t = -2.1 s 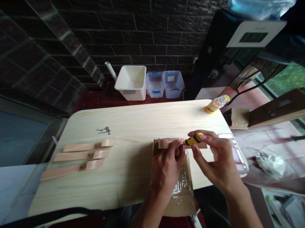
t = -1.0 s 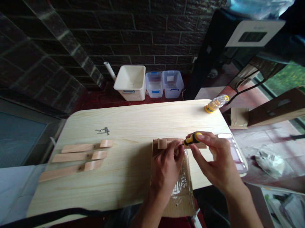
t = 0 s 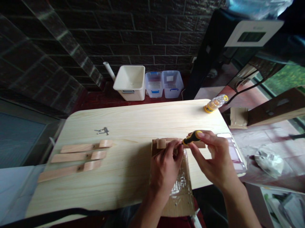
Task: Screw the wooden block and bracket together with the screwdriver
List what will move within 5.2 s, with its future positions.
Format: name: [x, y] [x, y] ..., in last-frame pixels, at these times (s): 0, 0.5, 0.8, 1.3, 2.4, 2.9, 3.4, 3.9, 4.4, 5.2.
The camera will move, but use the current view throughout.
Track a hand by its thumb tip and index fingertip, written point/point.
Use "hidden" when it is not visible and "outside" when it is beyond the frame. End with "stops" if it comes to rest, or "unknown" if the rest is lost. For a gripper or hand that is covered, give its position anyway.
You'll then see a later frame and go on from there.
yellow and black screwdriver: [192, 138] [191, 138] [191, 138] [191, 138] [192, 138] [189, 135] [192, 126] [191, 127] [194, 127] [193, 130]
left hand: [181, 147]/[180, 142] [180, 146]/[181, 142] [180, 146]/[180, 142] [180, 146]/[181, 142] [181, 146]/[180, 142] [181, 144]/[181, 140] [184, 136]/[184, 134] [182, 135]/[181, 132] [182, 136]/[183, 132] [182, 139]/[181, 132]
right hand: [192, 149]/[199, 136] [192, 149]/[198, 136] [192, 149]/[197, 136] [193, 150]/[198, 137] [192, 148]/[198, 135] [190, 143]/[191, 130] [193, 134]/[192, 121] [193, 135]/[193, 126] [196, 137]/[198, 126] [195, 139]/[197, 126]

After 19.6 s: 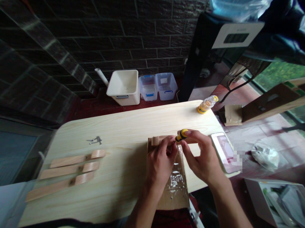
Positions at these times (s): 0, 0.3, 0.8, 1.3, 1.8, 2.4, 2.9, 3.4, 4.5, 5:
yellow and black screwdriver: [182, 135] [181, 135] [182, 134] [183, 135] [184, 135] [182, 135] [182, 135] [182, 135] [186, 140] [188, 148]
left hand: [174, 143]/[173, 137] [174, 144]/[173, 137] [174, 144]/[174, 138] [174, 143]/[174, 138] [175, 144]/[174, 138] [174, 144]/[174, 138] [174, 145]/[174, 138] [176, 145]/[174, 137] [175, 146]/[175, 139] [176, 150]/[175, 143]
right hand: [184, 144]/[185, 133] [184, 144]/[185, 132] [183, 145]/[187, 133] [184, 143]/[185, 133] [184, 144]/[187, 134] [184, 146]/[187, 134] [184, 145]/[187, 133] [184, 144]/[187, 132] [188, 150]/[189, 135] [189, 158]/[190, 144]

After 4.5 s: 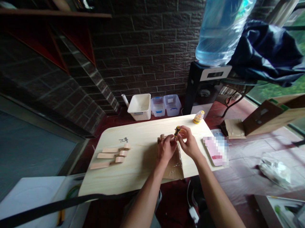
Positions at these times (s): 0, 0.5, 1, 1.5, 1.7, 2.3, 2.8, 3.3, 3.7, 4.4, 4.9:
yellow and black screwdriver: [177, 131] [178, 134] [177, 132] [178, 137] [179, 138] stops
left hand: [174, 140]/[174, 136] [175, 142]/[175, 139] [174, 143]/[175, 138] [175, 146]/[177, 142] stops
right hand: [178, 136]/[179, 129] [179, 140]/[179, 133] [180, 136]/[177, 133] [180, 140]/[177, 137] [181, 141]/[176, 138] [181, 143]/[175, 137] [182, 144]/[176, 138] [183, 143]/[178, 137] stops

